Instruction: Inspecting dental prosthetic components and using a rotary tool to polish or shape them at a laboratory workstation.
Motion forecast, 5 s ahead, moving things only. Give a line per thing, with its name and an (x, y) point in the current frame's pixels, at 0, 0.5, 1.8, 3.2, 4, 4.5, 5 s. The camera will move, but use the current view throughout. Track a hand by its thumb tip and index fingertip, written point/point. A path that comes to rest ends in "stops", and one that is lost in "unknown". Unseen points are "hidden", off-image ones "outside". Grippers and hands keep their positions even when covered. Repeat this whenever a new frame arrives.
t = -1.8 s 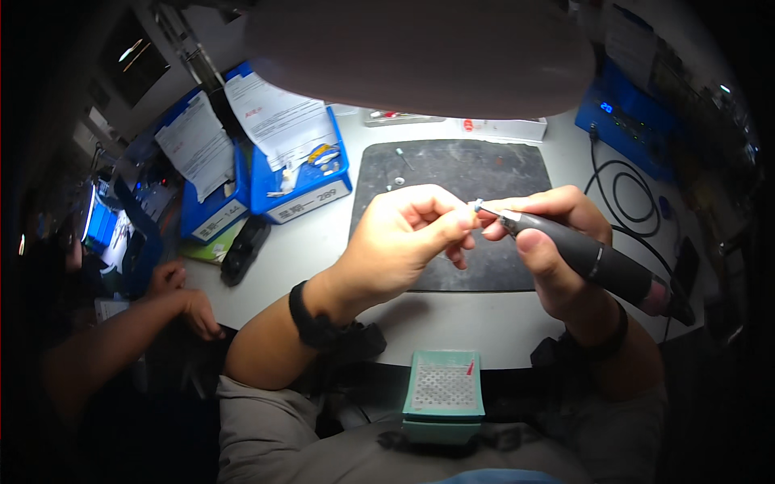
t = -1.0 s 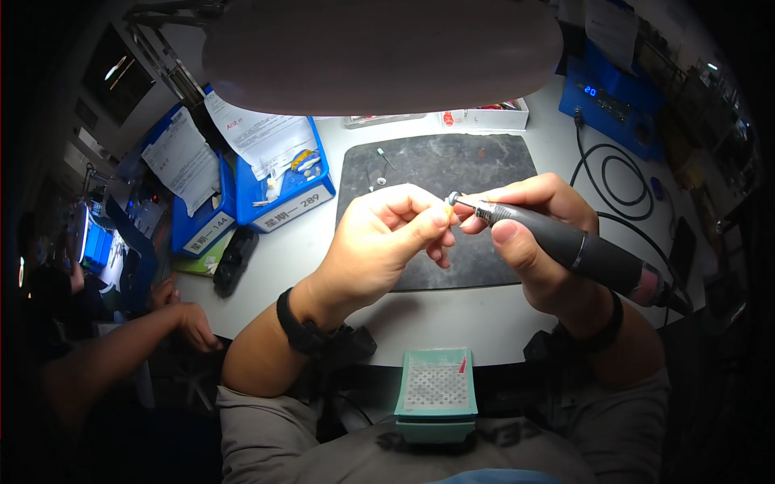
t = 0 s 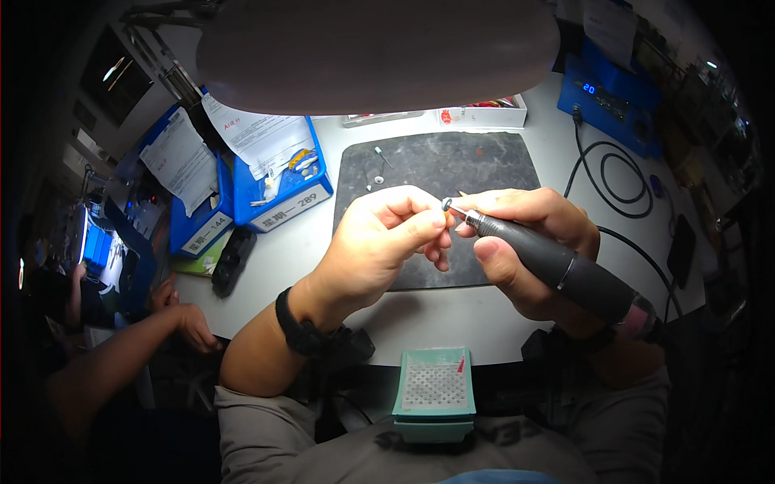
dark gray rotary handpiece: (552, 263) (553, 261) (560, 259) (565, 273) stops
small dental crown: (447, 215) (447, 215) (449, 221) (449, 229) stops
left hand: (436, 214)/(447, 221) (439, 215)/(447, 227) (439, 226)/(447, 230) (438, 237)/(442, 237) stops
right hand: (476, 247)/(484, 207) (481, 246)/(486, 208) (491, 249)/(494, 210) (495, 270)/(502, 223) (498, 274)/(502, 224) (489, 271)/(496, 226) (495, 268)/(499, 222)

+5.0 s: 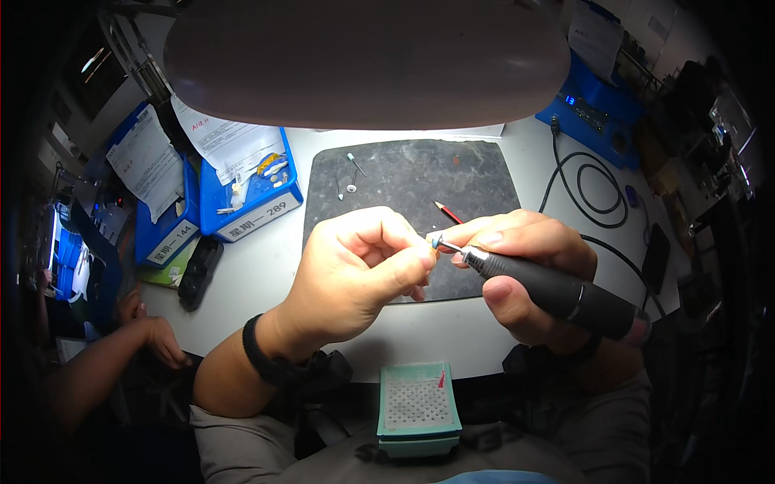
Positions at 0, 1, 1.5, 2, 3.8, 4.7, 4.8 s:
small dental crown: (431, 247) (433, 250) (434, 251) hidden (433, 263) (433, 249) (432, 247)

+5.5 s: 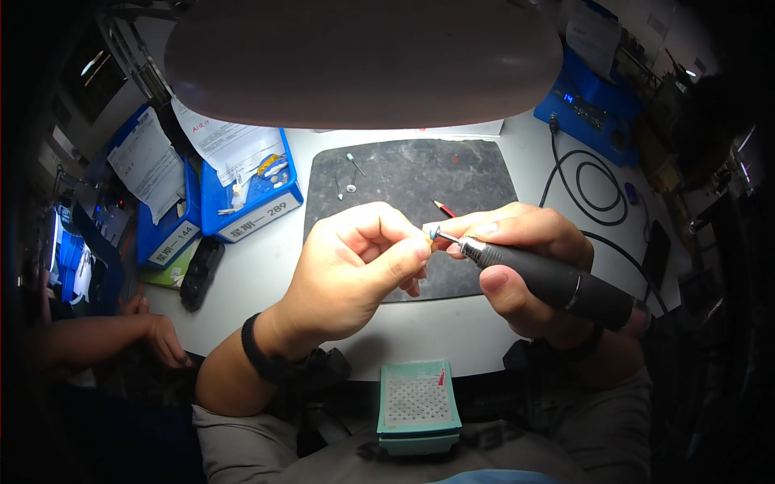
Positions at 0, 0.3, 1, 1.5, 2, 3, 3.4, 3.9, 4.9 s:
right hand: (476, 278)/(481, 233) (475, 279)/(482, 232) (474, 275)/(479, 234) (478, 276)/(484, 236) (476, 277)/(485, 235) (470, 276)/(482, 234) (473, 278)/(484, 237) (473, 276)/(486, 233) (471, 260)/(482, 216)

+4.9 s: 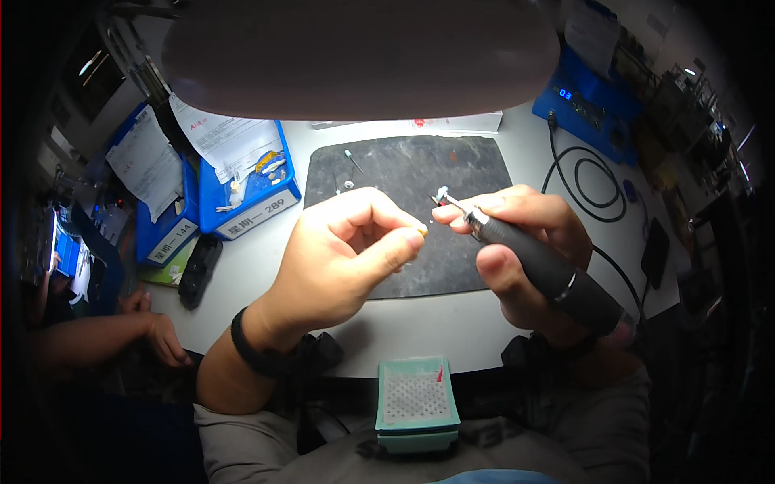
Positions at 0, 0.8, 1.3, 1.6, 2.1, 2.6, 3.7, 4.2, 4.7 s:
dark gray rotary handpiece: (545, 269) (462, 266) (491, 250) (489, 252) (484, 259) (486, 269) (506, 286) (510, 295) (510, 295)
small dental crown: (423, 234) (388, 185) (405, 212) (406, 217) (410, 225) (413, 224) (420, 246) (422, 259) (423, 260)
cream plaster tooth die with metal pin: hidden (407, 251) (420, 218) (422, 220) (423, 224) (427, 227) (437, 247) (436, 257) (437, 259)
left hand: (414, 237)/(412, 235) (385, 193)/(382, 188) (399, 221)/(396, 215) (405, 227)/(399, 223) (408, 234)/(401, 225) (406, 233)/(404, 225) (417, 256)/(417, 243) (420, 268)/(416, 249) (420, 269)/(418, 252)
right hand: (467, 254)/(478, 210) (412, 254)/(406, 230) (430, 230)/(440, 193) (432, 230)/(439, 192) (440, 233)/(437, 202) (445, 234)/(448, 216) (437, 280)/(445, 257) (432, 291)/(450, 272) (431, 290)/(447, 269)

